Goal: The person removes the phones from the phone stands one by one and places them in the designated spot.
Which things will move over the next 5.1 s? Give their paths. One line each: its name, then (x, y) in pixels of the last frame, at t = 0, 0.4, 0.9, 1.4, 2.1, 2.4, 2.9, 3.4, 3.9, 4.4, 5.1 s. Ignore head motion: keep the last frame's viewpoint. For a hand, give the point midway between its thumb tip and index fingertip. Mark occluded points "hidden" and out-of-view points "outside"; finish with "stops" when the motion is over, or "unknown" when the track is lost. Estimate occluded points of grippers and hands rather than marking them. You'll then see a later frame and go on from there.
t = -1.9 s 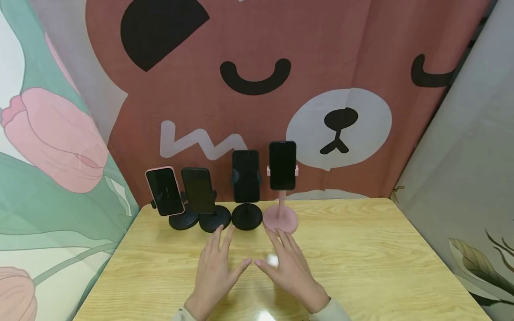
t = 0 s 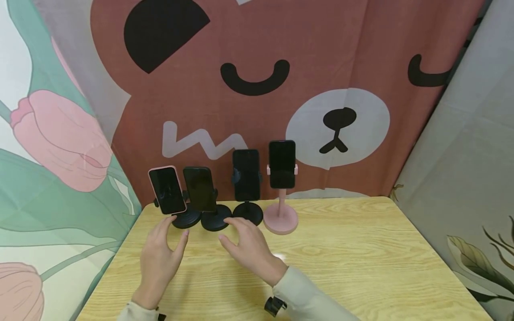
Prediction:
phone in pink case: (168, 190) (168, 190) (168, 190) (168, 190) (168, 190) (168, 190) (168, 190) (165, 190) (162, 193) (158, 196) (158, 197)
black phone stand with round base: (184, 213) (184, 213) (184, 213) (184, 213) (184, 213) (184, 213) (184, 213) (180, 212) (177, 216) (176, 224) (174, 230)
left hand: (183, 225) (173, 220) (163, 212) (157, 207) (151, 200) (152, 197) (155, 195) (158, 196) (152, 200) (147, 204) (146, 207)
right hand: (222, 228) (218, 220) (207, 218) (192, 217) (179, 214) (176, 212) (172, 207) (174, 204) (176, 205) (177, 204) (180, 204)

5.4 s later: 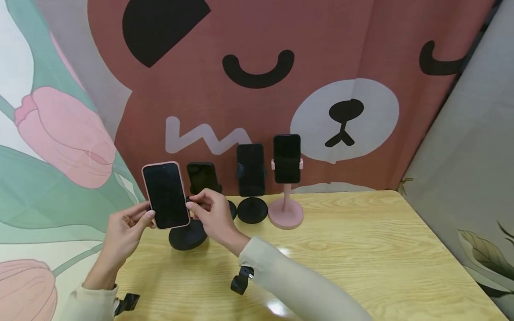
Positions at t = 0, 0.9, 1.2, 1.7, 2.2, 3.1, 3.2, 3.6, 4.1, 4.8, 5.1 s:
phone in pink case: (166, 195) (195, 207) (209, 210) (235, 216) (253, 225) (263, 234) (264, 235) (265, 238) stops
black phone stand with round base: (184, 229) (210, 240) (222, 243) (243, 247) (257, 252) (263, 255) stops
left hand: (154, 206) (182, 218) (196, 221) (222, 226) (240, 233) (251, 243) (251, 243) (255, 246) stops
right hand: (190, 203) (220, 218) (235, 222) (260, 229) (276, 236) (286, 246) (287, 247) (288, 249) (287, 248) (291, 236) (286, 226)

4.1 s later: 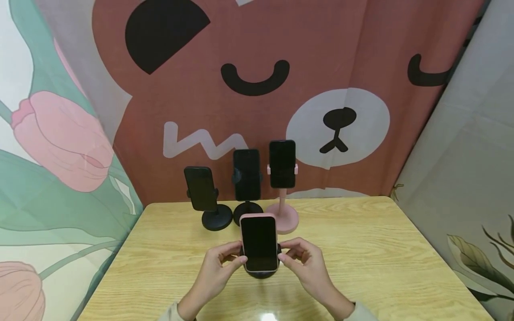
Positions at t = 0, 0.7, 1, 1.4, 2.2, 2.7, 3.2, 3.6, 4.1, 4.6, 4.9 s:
right hand: (282, 251) (286, 240) (281, 229) (262, 223) (232, 227) (234, 228) (236, 226) (237, 226) stops

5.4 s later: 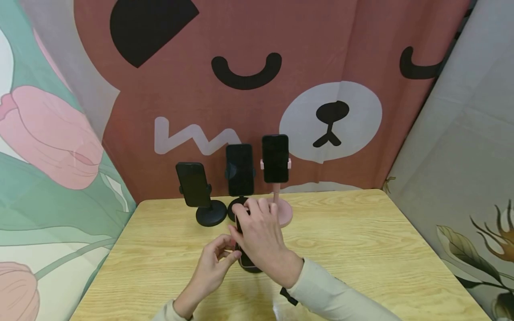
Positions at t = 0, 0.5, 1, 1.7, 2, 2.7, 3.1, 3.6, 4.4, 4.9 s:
right hand: (233, 219) (234, 219) (237, 218) (237, 221) (237, 222) (236, 225) (233, 229) (232, 230) (230, 223) (231, 224)

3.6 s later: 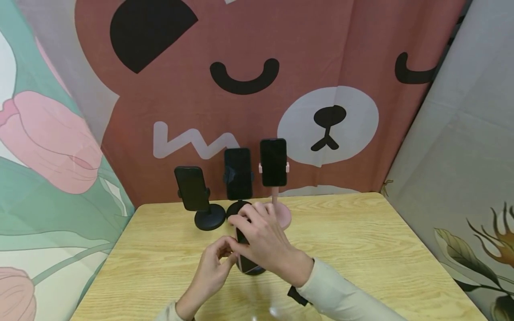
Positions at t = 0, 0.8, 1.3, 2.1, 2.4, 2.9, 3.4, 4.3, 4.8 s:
phone in pink case: (254, 244) (252, 238) (252, 236) (265, 230) (272, 228) (284, 227) (294, 227) (302, 233) (303, 236)
left hand: (241, 252) (243, 248) (243, 249) (244, 248) (244, 249) (244, 249) (245, 247) (248, 244) (248, 243)
right hand: (230, 233) (228, 226) (229, 227) (241, 218) (248, 217) (261, 215) (273, 216) (282, 223) (283, 225)

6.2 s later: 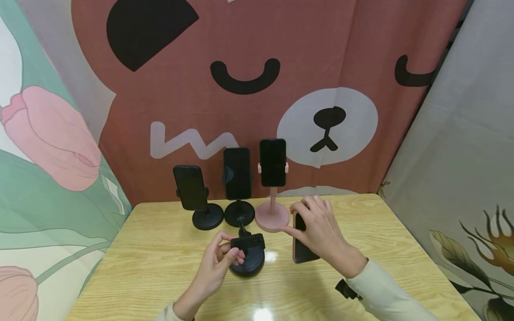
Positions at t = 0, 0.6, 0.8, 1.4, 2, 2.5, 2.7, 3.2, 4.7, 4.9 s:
phone in pink case: (308, 235) (313, 235) (314, 235) (320, 238) (326, 239) (331, 242) (334, 242) (339, 244) (350, 254) (350, 256)
black phone stand with round base: (247, 252) (237, 249) (235, 248) (223, 247) (208, 247) (198, 248) (194, 246) (180, 243) (160, 222) (160, 219)
left hand: (240, 245) (228, 243) (224, 243) (209, 242) (192, 242) (180, 243) (174, 242) (157, 239) (137, 213) (138, 210)
right hand: (288, 224) (294, 223) (295, 223) (301, 226) (307, 227) (313, 228) (315, 229) (319, 230) (332, 239) (332, 240)

